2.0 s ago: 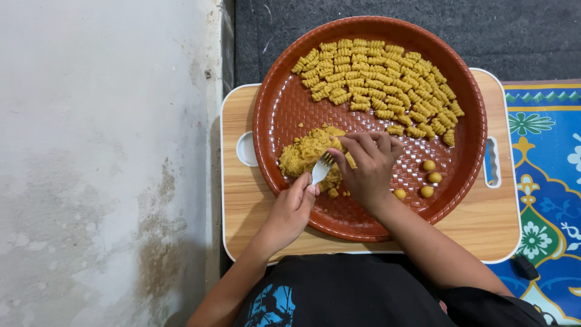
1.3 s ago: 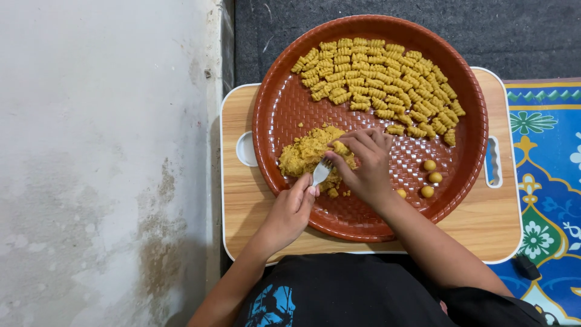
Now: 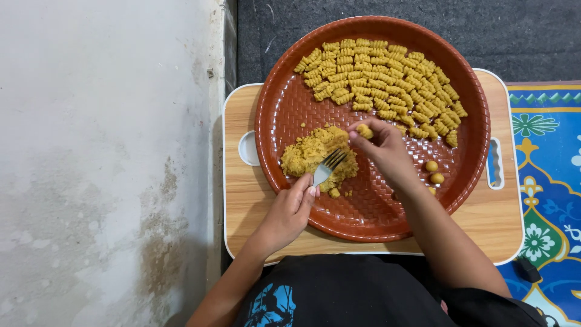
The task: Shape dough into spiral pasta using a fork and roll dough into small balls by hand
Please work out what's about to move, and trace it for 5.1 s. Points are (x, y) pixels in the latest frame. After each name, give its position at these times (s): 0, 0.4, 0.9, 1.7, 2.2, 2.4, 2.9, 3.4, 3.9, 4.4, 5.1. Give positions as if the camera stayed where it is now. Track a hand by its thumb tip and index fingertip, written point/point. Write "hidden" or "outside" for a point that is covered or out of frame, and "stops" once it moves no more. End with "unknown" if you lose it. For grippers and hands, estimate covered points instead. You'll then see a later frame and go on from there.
metal fork: (322, 174) (319, 173) (320, 172) (326, 174) (322, 175) (323, 176) (325, 180) (327, 185) (325, 185) (325, 183) (327, 181)
yellow dough piece: (364, 132) (372, 119) stops
yellow dough ball: (431, 166) hidden hidden hidden (333, 165) (333, 164) (337, 170) (340, 174) (339, 174) (338, 168) (342, 163)
right hand: (351, 137)/(348, 133) (367, 128)/(368, 117) (376, 128)/(383, 110) (358, 161)/(360, 152) (329, 172)/(337, 136) (327, 172)/(334, 143) (328, 180)/(323, 160) (331, 189)/(328, 174) (330, 189)/(327, 179) (326, 181)/(322, 141) (332, 168)/(329, 144)

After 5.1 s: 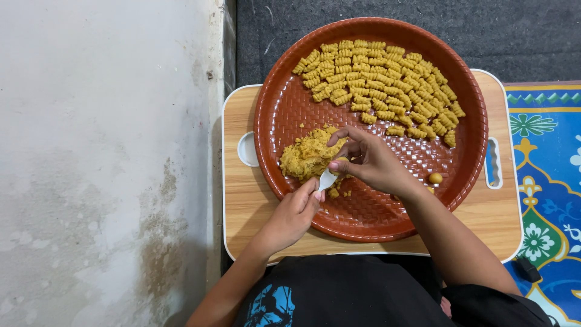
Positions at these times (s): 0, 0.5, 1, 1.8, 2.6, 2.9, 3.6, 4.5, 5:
right hand: (331, 169)/(328, 144) (329, 181)/(324, 142) (331, 171)/(324, 139) (335, 166)/(331, 125) (335, 182)/(328, 166) (333, 179)/(330, 167) (329, 172)/(327, 144) (337, 159)/(330, 134) (331, 175)/(330, 128)

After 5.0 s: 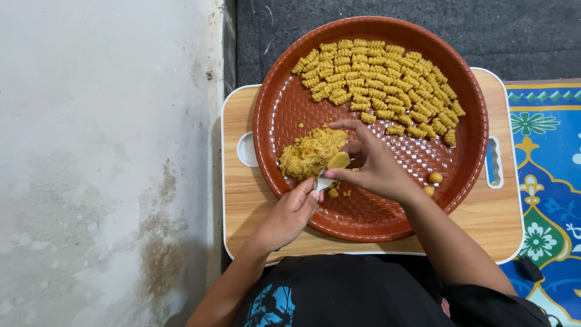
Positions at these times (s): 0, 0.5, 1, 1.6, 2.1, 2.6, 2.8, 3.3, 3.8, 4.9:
right hand: (330, 174)/(329, 127) (332, 168)/(334, 127) (335, 161)/(335, 127) (336, 188)/(329, 167) (333, 184)/(325, 166) (335, 184)/(329, 164) (333, 180)/(326, 162) (332, 179)/(321, 134) (321, 167)/(318, 134) (319, 167)/(323, 126)

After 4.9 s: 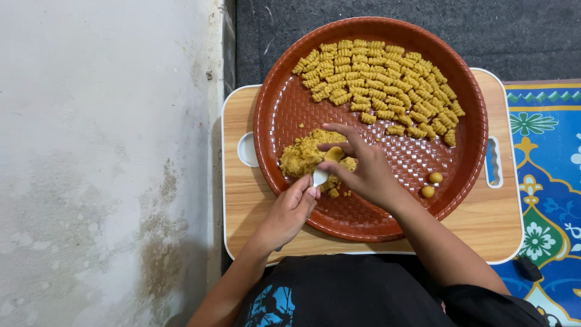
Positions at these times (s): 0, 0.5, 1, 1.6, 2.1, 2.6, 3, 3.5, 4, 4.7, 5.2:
yellow dough ball: (333, 155) (330, 153) (331, 153) hidden hidden hidden hidden hidden (346, 148) (328, 163) (330, 160)
right hand: (320, 168)/(324, 127) (326, 164)/(323, 157) (325, 166)/(318, 157) (328, 159)/(329, 152) (326, 159)/(334, 153) (329, 155)/(336, 152) (332, 154)/(337, 146) (333, 152)/(338, 145) (338, 148)/(337, 143) (328, 164)/(329, 158) (325, 164)/(328, 145)

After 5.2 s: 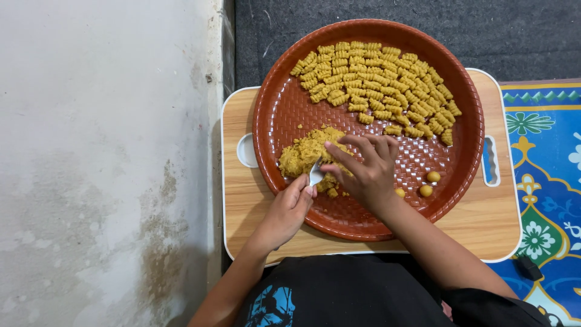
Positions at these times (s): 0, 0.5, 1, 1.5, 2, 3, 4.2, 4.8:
metal fork: (315, 175) (320, 179) (311, 176) (297, 175) (311, 156) (351, 137) (351, 146) (357, 147)
yellow dough ball: (327, 158) (332, 156) (320, 94) (286, 83) (297, 80) stops
yellow dough ball: (399, 192) (399, 192) (399, 192) (399, 192) (399, 192) (365, 127) (365, 129) (369, 131)
left hand: (310, 187)/(316, 198) (311, 193)/(318, 202) (303, 192)/(309, 200) (295, 188)/(297, 200) (304, 168)/(310, 176) (350, 145)/(356, 154) (348, 157)/(357, 161) (350, 157)/(358, 169)
right hand: (322, 163)/(325, 144) (326, 160)/(328, 152) (315, 102)/(314, 90) (291, 83)/(279, 72) (400, 170)/(400, 165) (358, 133)/(366, 120) (355, 143)/(377, 109) (363, 130)/(381, 109)

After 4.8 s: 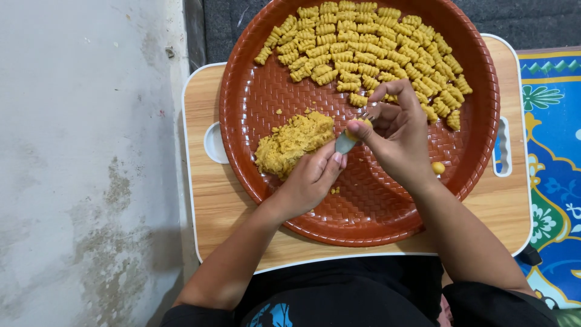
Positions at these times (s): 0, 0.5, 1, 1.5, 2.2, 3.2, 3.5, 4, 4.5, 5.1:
right hand: (351, 122)/(374, 95) (354, 120)/(375, 88) (342, 142)/(367, 87) (355, 126)/(381, 88) (356, 145)/(349, 94) (351, 147)/(336, 120) (339, 147)/(339, 113) (343, 136)/(343, 100) (351, 125)/(348, 96) (388, 101)/(360, 84)

